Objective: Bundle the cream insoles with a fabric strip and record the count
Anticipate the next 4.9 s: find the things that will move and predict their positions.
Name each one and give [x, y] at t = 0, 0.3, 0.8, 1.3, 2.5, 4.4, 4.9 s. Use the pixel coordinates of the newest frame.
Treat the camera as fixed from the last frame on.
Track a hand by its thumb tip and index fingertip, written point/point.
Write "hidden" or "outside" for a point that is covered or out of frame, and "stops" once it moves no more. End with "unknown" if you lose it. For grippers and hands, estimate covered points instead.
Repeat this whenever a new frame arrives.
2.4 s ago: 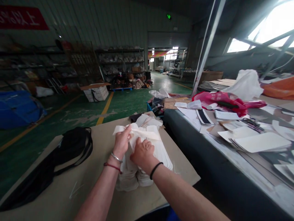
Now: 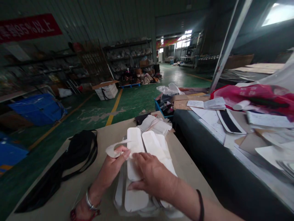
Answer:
cream fabric strip: [131, 152] [134, 152] [137, 159] [137, 166] [136, 150] [136, 159] [140, 154]
stack of cream insoles: [147, 169] [147, 168] [149, 169] [151, 174] hidden [151, 168] [151, 168]
left hand: [130, 150]/[129, 155] [127, 149]/[128, 153] [126, 159]/[127, 166] [125, 167]/[126, 171] [132, 153]/[138, 148] [120, 143]/[120, 160] unknown
right hand: [131, 180]/[133, 156] [132, 190]/[131, 179] [129, 136]/[134, 128] [135, 134]/[139, 134] unknown

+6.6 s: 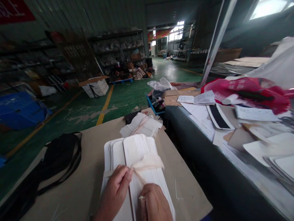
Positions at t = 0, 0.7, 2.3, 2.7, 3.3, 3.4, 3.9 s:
cream fabric strip: [140, 166] [138, 168] hidden hidden [131, 182] [134, 177] [149, 178]
right hand: [145, 200]/[140, 203] [139, 154]/[150, 161] unknown

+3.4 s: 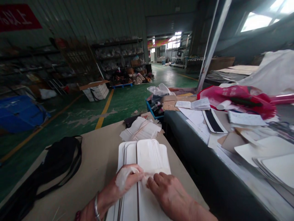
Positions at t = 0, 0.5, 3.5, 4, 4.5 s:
cream fabric strip: [136, 176] [148, 178] hidden hidden hidden
left hand: [144, 172]/[142, 179] [137, 176]/[146, 178] unknown
right hand: [153, 185]/[151, 187] [153, 175]/[153, 180] [181, 161]/[181, 158] [262, 132]/[262, 133] [260, 122]/[259, 123]

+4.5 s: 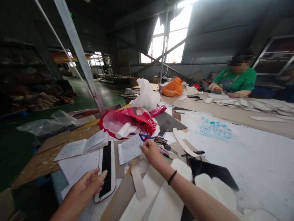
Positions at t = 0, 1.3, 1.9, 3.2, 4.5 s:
small white record notebook: [130, 149] outside hidden hidden hidden
left hand: [107, 167]/[102, 168] outside unknown
right hand: [142, 147]/[142, 148] [186, 182]/[178, 159] unknown

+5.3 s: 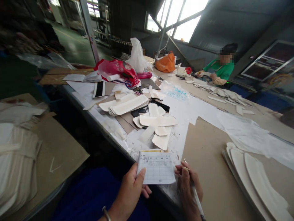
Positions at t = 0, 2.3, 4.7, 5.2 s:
small white record notebook: [156, 168] [113, 134] [118, 85] [118, 85]
ballpoint pen with black ends: [195, 195] [153, 142] hidden hidden
left hand: [148, 167]/[146, 166] [92, 139]/[96, 133] unknown
right hand: [183, 169]/[182, 164] [135, 133]/[139, 136] [127, 78]/[124, 78] [130, 80]/[131, 83]

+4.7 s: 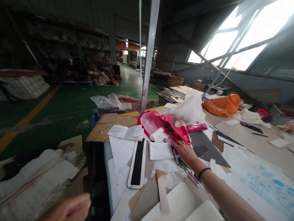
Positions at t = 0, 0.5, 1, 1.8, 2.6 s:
right hand: [178, 148]/[172, 144] [181, 152]/[181, 154] [183, 158]/[178, 148] outside unknown

